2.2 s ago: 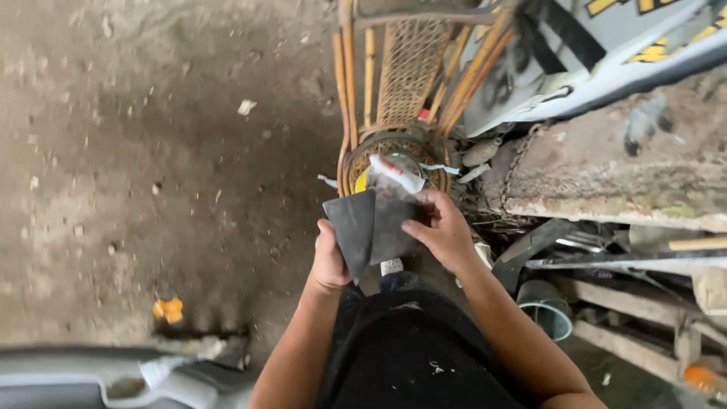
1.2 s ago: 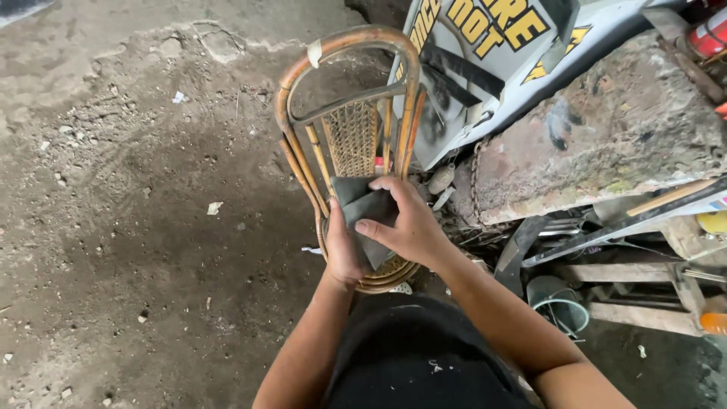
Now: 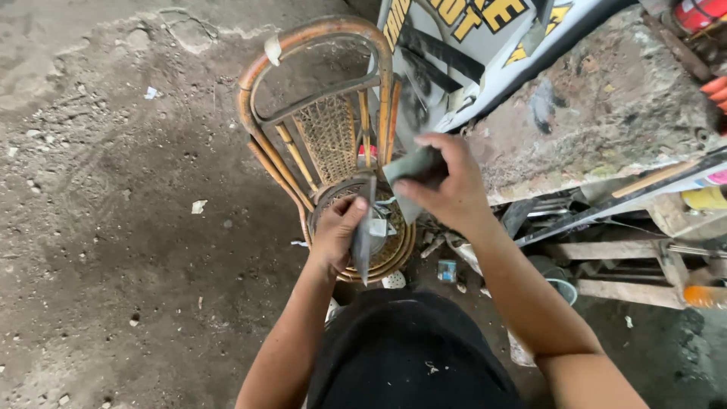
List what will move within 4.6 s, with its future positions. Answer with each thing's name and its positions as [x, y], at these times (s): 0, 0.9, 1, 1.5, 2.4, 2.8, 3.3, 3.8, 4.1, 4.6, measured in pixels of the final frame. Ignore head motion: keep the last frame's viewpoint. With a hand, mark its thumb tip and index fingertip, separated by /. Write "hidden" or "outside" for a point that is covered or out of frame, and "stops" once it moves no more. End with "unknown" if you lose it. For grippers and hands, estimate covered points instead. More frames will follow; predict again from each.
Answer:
large metal putty scraper: [365, 233] [375, 228] [376, 217] [371, 211] [398, 204] [363, 233] [313, 226] [349, 300] [369, 288] [371, 278]
small metal putty scraper: [413, 176] [398, 188] [402, 180] [382, 180] [412, 236] [389, 234] [412, 220] [401, 264] [392, 250] [396, 254]
white hardener tube with red tip: [378, 227] [378, 227] [378, 227] [378, 227] [378, 227] [378, 227] [378, 227] [378, 227] [378, 227] [348, 191]
left hand: [362, 203]/[368, 201] [386, 235]/[381, 208] [387, 236]/[378, 206] [371, 221]/[368, 207] [365, 212]/[368, 211] [369, 239]/[370, 213] [292, 232]/[294, 220] [334, 268]/[331, 269] [356, 261]/[343, 260] [355, 250]/[338, 249]
right hand: [395, 197]/[416, 149] [391, 179]/[412, 153] [393, 176]/[411, 151] [409, 198]/[407, 178] [422, 238]/[416, 229] [407, 244]/[396, 243] [420, 220]/[416, 201] [381, 237]/[387, 228] [366, 236]/[368, 203] [373, 235]/[386, 208]

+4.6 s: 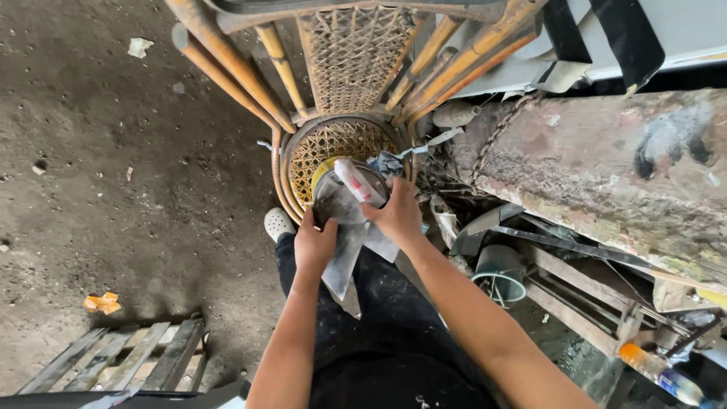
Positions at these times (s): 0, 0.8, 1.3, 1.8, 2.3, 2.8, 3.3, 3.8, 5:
large metal putty scraper: [342, 259] [299, 213] [304, 215] [299, 223] [269, 244] [240, 262] [244, 268] [314, 220] [301, 284]
small metal putty scraper: [383, 242] [341, 179] [357, 169] [428, 176] [412, 192] [379, 195] [351, 197] [399, 276] [377, 248]
white hardener tube with red tip: [358, 183] [303, 141] [304, 143] [395, 151] [405, 159] stops
round metal can lid: [352, 195] [297, 148] [298, 146] [303, 143] stops
worn translucent plastic spreader: [337, 204] [306, 167] stops
left hand: [334, 220]/[313, 205] [280, 176]/[277, 162] [283, 184]/[288, 176] [279, 202]/[288, 203] [248, 244]/[249, 233] [202, 268]/[222, 250] [201, 270]/[230, 250] [289, 212]/[299, 207] [265, 275]/[285, 242]
right hand: [363, 208]/[394, 177] [329, 153]/[339, 120] [327, 145]/[323, 134] [423, 144]/[426, 153] [429, 186]/[422, 170] [357, 190]/[355, 185] [365, 203]/[357, 196] [427, 295]/[420, 280] [403, 275]/[373, 268]

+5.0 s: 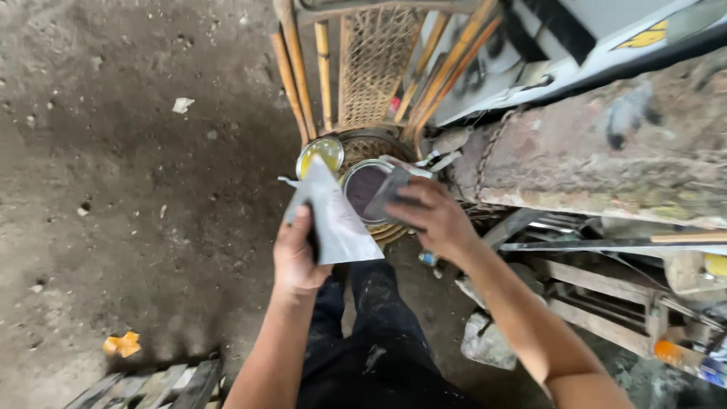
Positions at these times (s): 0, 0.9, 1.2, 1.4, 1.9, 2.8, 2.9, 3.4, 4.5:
large metal putty scraper: [332, 222] [257, 220] [316, 191] [358, 193] [379, 205] [327, 195] [319, 208] [280, 269] [315, 237]
small metal putty scraper: [390, 195] [368, 194] [394, 195] [434, 205] [415, 219] [399, 236] [396, 201] [262, 220] [304, 190]
round metal can lid: [320, 157] [320, 157] [320, 157] [320, 157] [320, 157] [320, 157] [320, 157] [316, 163] [368, 198]
left hand: [305, 208]/[317, 191] [230, 240]/[240, 211] [295, 192]/[303, 184] [335, 180]/[339, 172] [358, 191]/[372, 179] [298, 196]/[305, 178] [290, 200]/[305, 186] [254, 263]/[266, 255] [289, 226]/[301, 219]
right hand: [413, 222]/[388, 206] [387, 194]/[375, 192] [430, 202]/[417, 191] [459, 221]/[447, 206] [419, 242]/[417, 236] [397, 236]/[389, 212] [407, 214]/[405, 193] [316, 162]/[312, 156] [391, 186]/[397, 176]

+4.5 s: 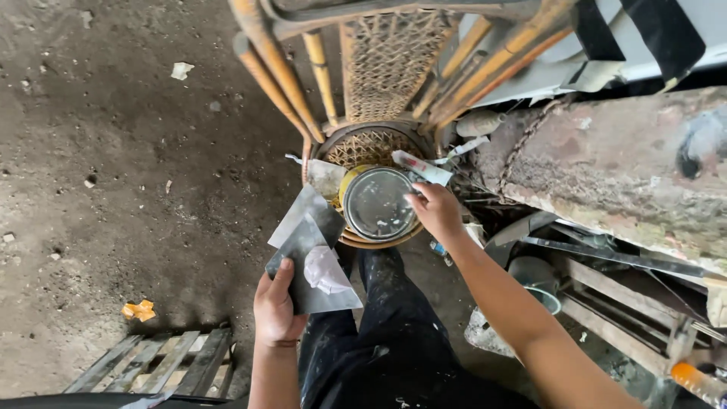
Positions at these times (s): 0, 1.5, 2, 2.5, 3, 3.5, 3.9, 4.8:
large metal putty scraper: [315, 270] [356, 301] [347, 331] [347, 338] [351, 344] [361, 343] [375, 325] [303, 332]
small metal putty scraper: [304, 214] [346, 230] [342, 258] [348, 265] [350, 270] [370, 266] [382, 243] [258, 270]
white hardener tube with red tip: [421, 168] [440, 294] [412, 321] [410, 338] [412, 349] [424, 344] [438, 296] [419, 268]
round metal can lid: [381, 203] outside stops
left hand: [284, 259]/[300, 247] [326, 280]/[344, 267] [319, 310]/[340, 289] [322, 314]/[344, 298] [325, 321]/[351, 302] [347, 326]/[357, 299] [359, 306]/[366, 283] [282, 328]/[292, 296]
right hand: [408, 196]/[415, 185] [439, 284]/[434, 250] [410, 321]/[413, 297] [415, 335]/[415, 318] [419, 345]/[423, 334] [429, 343]/[446, 345] [450, 297]/[463, 303] [384, 238]/[383, 238]

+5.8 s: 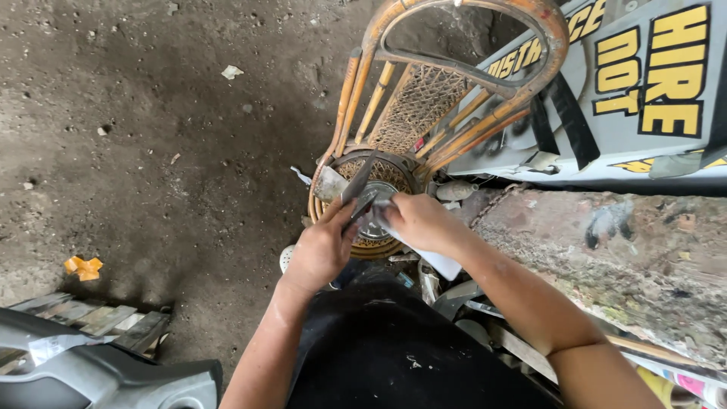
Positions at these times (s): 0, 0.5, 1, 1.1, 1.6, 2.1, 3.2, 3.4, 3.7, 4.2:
large metal putty scraper: [359, 212] [336, 237] [412, 240] [417, 242] [417, 222] [364, 255] outside outside outside outside
small metal putty scraper: [358, 180] [322, 177] [409, 170] [429, 167] [475, 221] [394, 335] outside outside outside outside
white hardener tube with red tip: [423, 247] [370, 210] hidden hidden hidden hidden [435, 326] [435, 326] hidden hidden
left hand: [356, 227]/[352, 201] [319, 217]/[327, 213] [397, 217]/[404, 206] [406, 214]/[414, 204] [407, 227]/[416, 204] [345, 260]/[357, 238] outside outside outside outside
right hand: [389, 211]/[395, 214] [372, 207]/[367, 196] [448, 165]/[422, 155] [469, 168]/[439, 155] [449, 257]/[463, 219] [366, 369]/[385, 336] outside outside outside outside

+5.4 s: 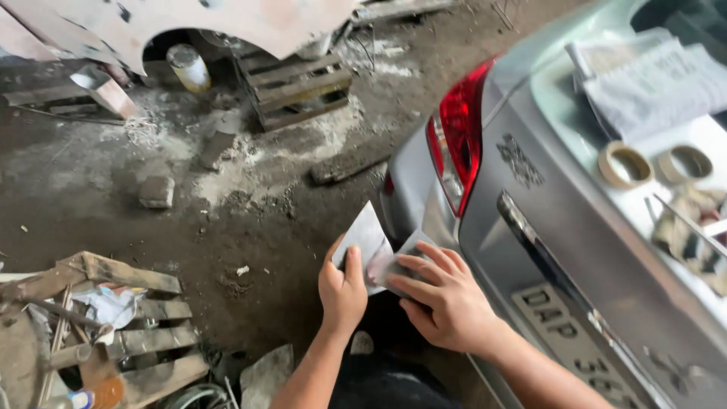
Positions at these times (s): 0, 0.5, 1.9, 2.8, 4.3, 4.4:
large metal putty scraper: [366, 248] [360, 150] [333, 4] outside [345, 32] [353, 41]
small metal putty scraper: [409, 261] [388, 148] [363, 6] [367, 26] [369, 17] [373, 14]
left hand: [352, 248]/[352, 234] [350, 146]/[352, 142] [318, 2]/[322, 5] [345, 3]/outside [338, 27]/[338, 25] [339, 33]/[343, 32]
right hand: [405, 302]/[391, 276] [391, 181]/[380, 157] [364, 42]/[355, 15] [365, 58]/[355, 38] [373, 45]/[363, 23] [377, 36]/[366, 15]

